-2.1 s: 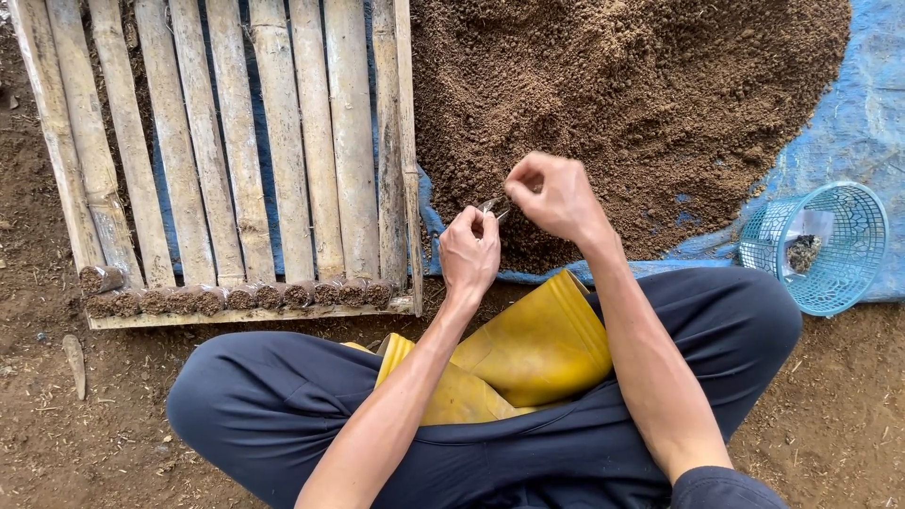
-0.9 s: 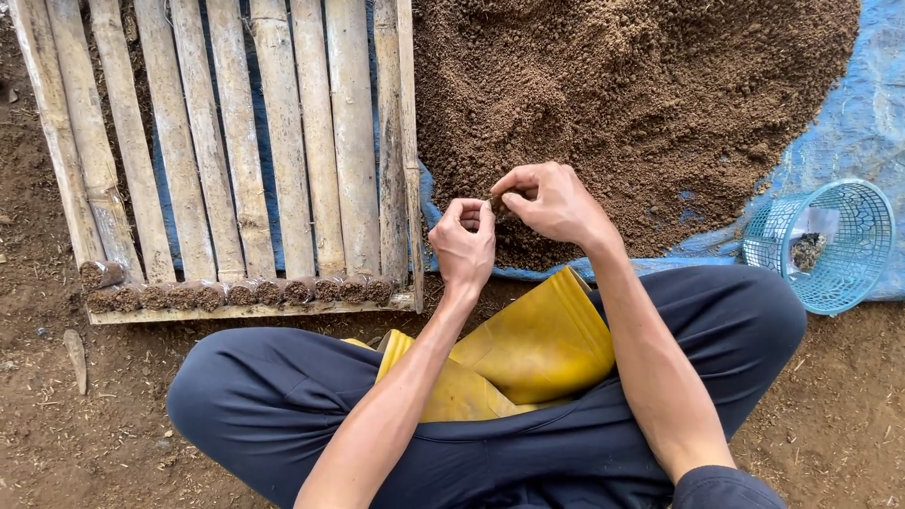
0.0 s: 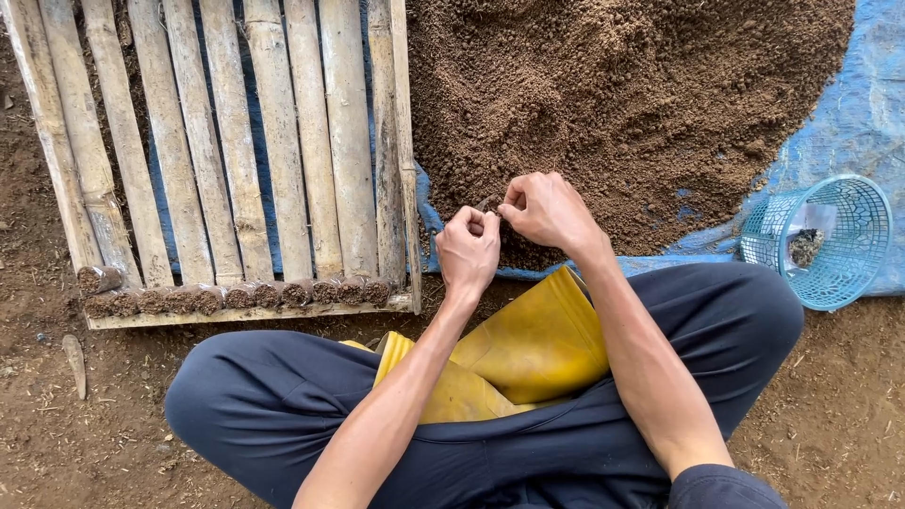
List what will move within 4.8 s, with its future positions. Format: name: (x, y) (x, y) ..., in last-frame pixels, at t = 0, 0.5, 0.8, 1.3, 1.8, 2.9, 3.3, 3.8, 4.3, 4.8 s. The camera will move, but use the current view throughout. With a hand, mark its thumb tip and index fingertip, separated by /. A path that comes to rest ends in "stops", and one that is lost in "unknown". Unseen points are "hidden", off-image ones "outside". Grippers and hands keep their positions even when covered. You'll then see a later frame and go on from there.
left hand: (490, 219)/(492, 233) (484, 209)/(478, 228) (494, 214)/(479, 222) (491, 220)/(494, 236) (487, 220)/(489, 235) (480, 214)/(484, 207) (481, 213)/(484, 208) stops
right hand: (508, 212)/(514, 218) (509, 210)/(513, 216) (508, 208)/(512, 216) (510, 207)/(514, 218) (512, 209)/(518, 222) (512, 220)/(516, 224) (527, 182)/(534, 192) (514, 217)/(512, 219) (570, 172)/(561, 155) (517, 202)/(518, 163)

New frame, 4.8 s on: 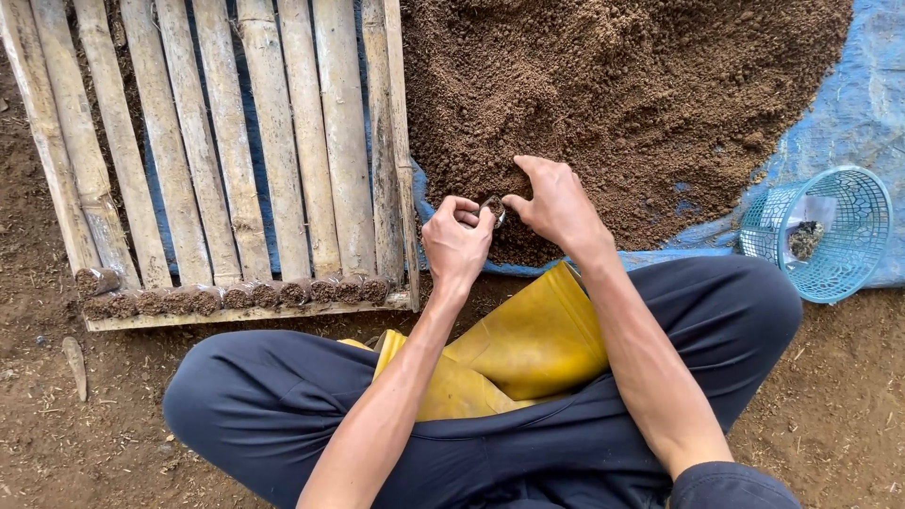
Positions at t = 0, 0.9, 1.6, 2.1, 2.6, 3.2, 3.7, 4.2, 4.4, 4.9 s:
left hand: (484, 214)/(480, 212) (487, 210)/(480, 210) (490, 227)/(485, 236) (490, 220)/(483, 219) (484, 219)/(484, 217) (480, 240)/(482, 210) (486, 232)/(484, 213) (505, 233)/(491, 209) (504, 230)/(491, 209) (497, 224)/(493, 213)
right hand: (515, 199)/(516, 160) (512, 198)/(506, 191) (514, 206)/(521, 214) (507, 216)/(508, 217) (510, 209)/(504, 205) (515, 190)/(509, 187) (505, 179)/(518, 144) (523, 198)/(511, 187) (511, 209)/(497, 197) (510, 214)/(514, 214)

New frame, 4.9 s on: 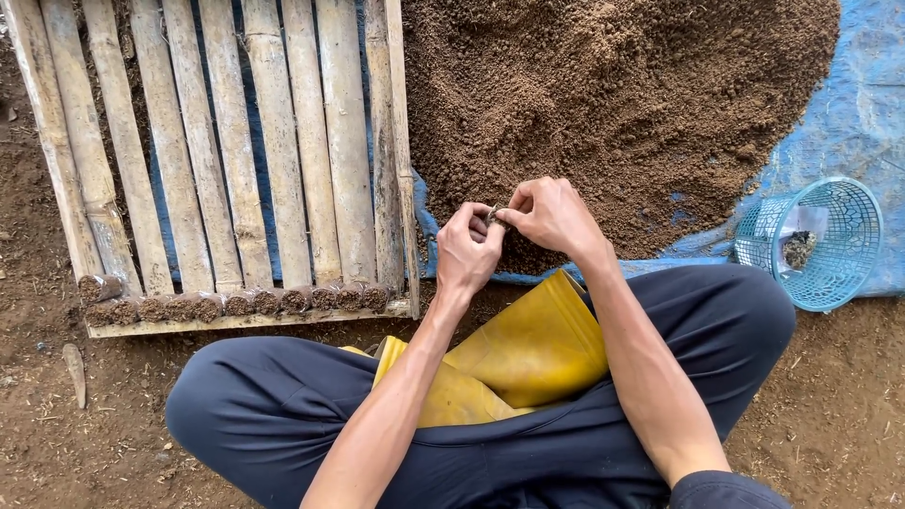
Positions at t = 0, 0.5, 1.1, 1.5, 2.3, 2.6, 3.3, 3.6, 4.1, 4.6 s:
left hand: (497, 229)/(493, 218) (488, 227)/(486, 227) (488, 230)/(490, 231) (485, 226)/(483, 226) (502, 231)/(485, 248) (491, 226)/(481, 239) (488, 227)/(482, 221) (498, 234)/(488, 216) (494, 230)/(485, 233) (491, 235)/(487, 246)
right hand: (510, 219)/(513, 218) (515, 222)/(519, 225) (509, 222)/(508, 212) (514, 222)/(510, 213) (500, 195)/(515, 164) (520, 189)/(515, 175) (511, 214)/(497, 196) (508, 212)/(506, 202) (511, 229)/(507, 221) (521, 226)/(503, 210)

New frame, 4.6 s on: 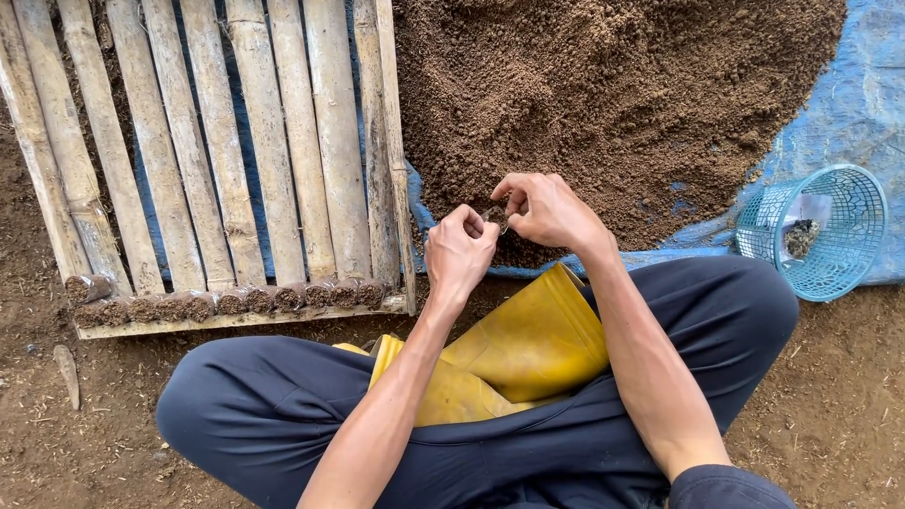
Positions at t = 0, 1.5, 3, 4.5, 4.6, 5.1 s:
left hand: (488, 230)/(483, 241) (490, 224)/(482, 220) (496, 229)/(484, 215) (487, 232)/(481, 225) stops
right hand: (518, 220)/(499, 203) (505, 218)/(497, 209) (487, 170)/(503, 117) (504, 222)/(501, 216) stops

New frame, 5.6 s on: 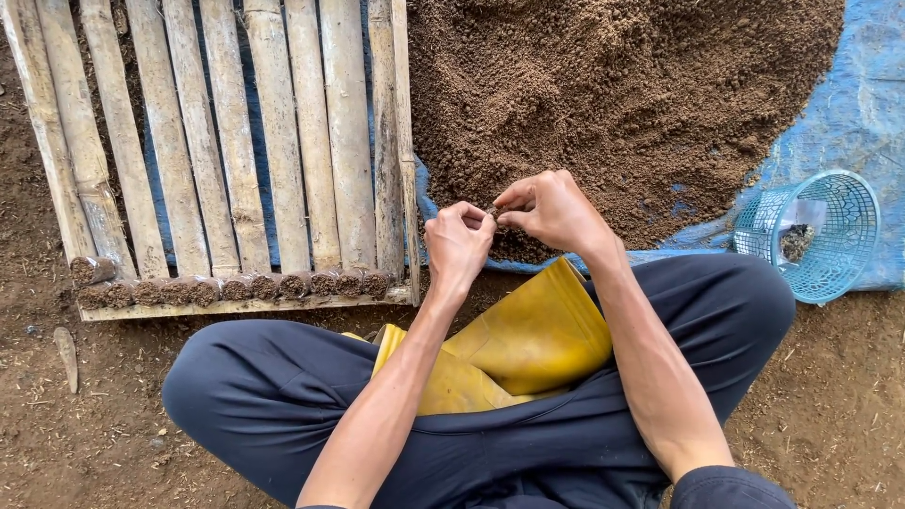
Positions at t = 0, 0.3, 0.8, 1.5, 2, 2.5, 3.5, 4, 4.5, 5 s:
left hand: (489, 223)/(489, 225) (484, 223)/(489, 226) (482, 223)/(486, 225) (498, 224)/(491, 219) (503, 235)/(490, 218) (506, 232)/(490, 217) (483, 222)/(485, 218) (482, 220)/(482, 212) (494, 233)/(486, 218) (498, 233)/(497, 211)
right hand: (507, 221)/(497, 208) (516, 220)/(499, 211) (505, 218)/(501, 209) (516, 223)/(515, 226) (514, 223)/(512, 215) (527, 189)/(527, 163) (522, 224)/(506, 214) (516, 223)/(505, 214) (514, 221)/(507, 217) (533, 192)/(521, 178)

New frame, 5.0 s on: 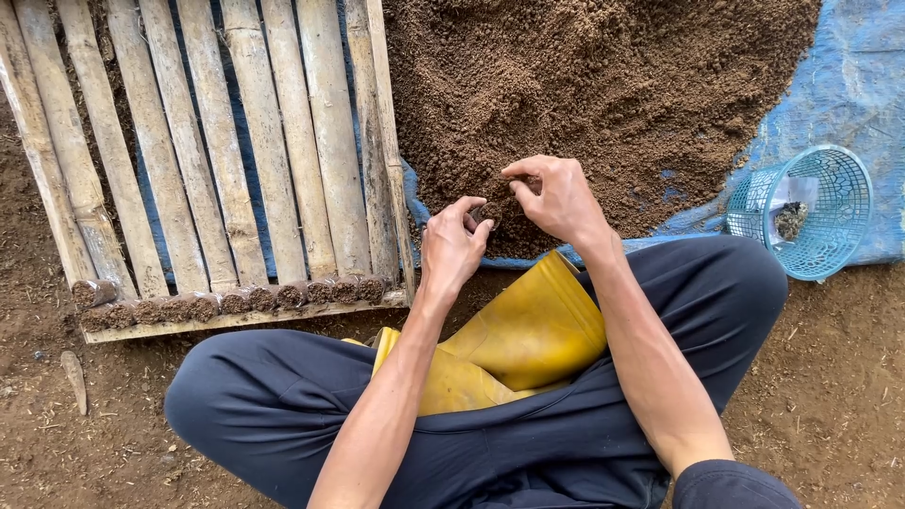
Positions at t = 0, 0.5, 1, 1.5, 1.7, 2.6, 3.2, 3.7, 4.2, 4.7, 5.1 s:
left hand: (487, 229)/(486, 208) (485, 228)/(481, 213) (486, 230)/(479, 212) (479, 231)/(476, 212) (477, 230)/(473, 212) (485, 235)/(473, 213) (490, 226)/(477, 214) (474, 226)/(476, 230) (482, 218)/(472, 214) (481, 227)/(474, 213) (484, 227)/(484, 215)
right hand: (518, 187)/(505, 174) (499, 219)/(508, 228) (504, 226)/(507, 230) (511, 191)/(506, 191) (499, 208)/(493, 207) (502, 221)/(498, 224) (486, 194)/(481, 158) (511, 202)/(497, 194) (505, 209)/(490, 197) (499, 224)/(505, 228) (505, 224)/(507, 228)

